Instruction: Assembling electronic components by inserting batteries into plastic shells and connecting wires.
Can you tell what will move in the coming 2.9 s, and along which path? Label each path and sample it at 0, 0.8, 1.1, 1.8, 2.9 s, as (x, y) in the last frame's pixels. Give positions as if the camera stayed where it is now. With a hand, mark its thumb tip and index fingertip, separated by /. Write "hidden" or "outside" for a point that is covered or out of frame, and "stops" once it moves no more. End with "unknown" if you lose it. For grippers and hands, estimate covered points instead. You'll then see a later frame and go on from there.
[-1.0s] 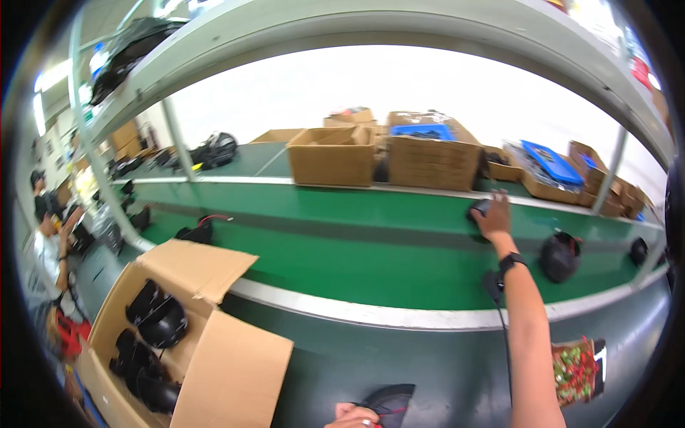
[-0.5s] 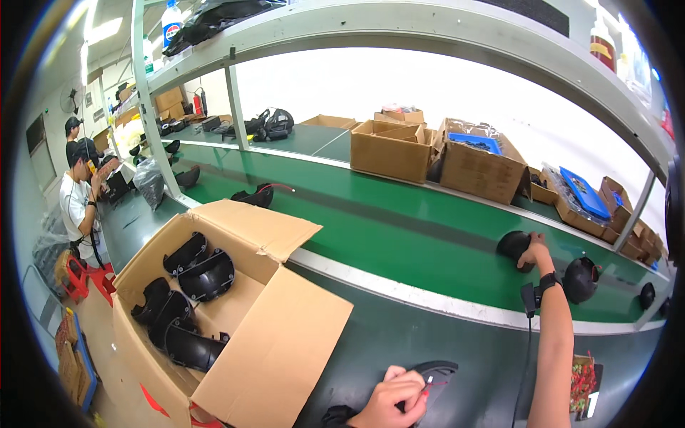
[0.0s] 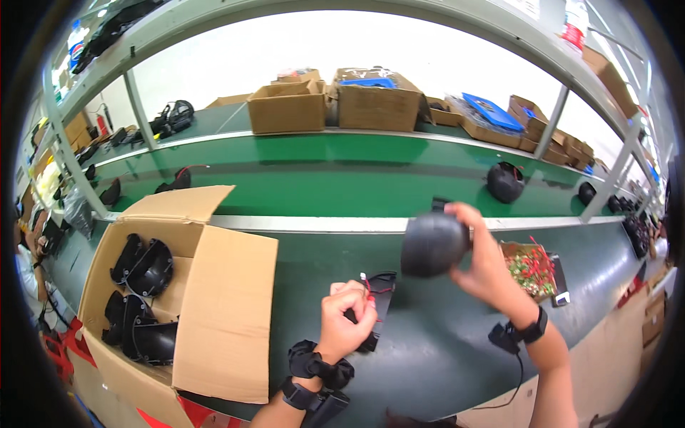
black plastic half shell: (435, 243) (425, 327) (424, 335) stops
black plastic half shell with red wire: (374, 307) (394, 317) stops
left hand: (375, 303)/(360, 317) (386, 327)/(373, 342) stops
right hand: (451, 264)/(458, 215) (430, 361)/(438, 293) (428, 367)/(435, 297) (426, 366)/(434, 293) (428, 366)/(430, 292)

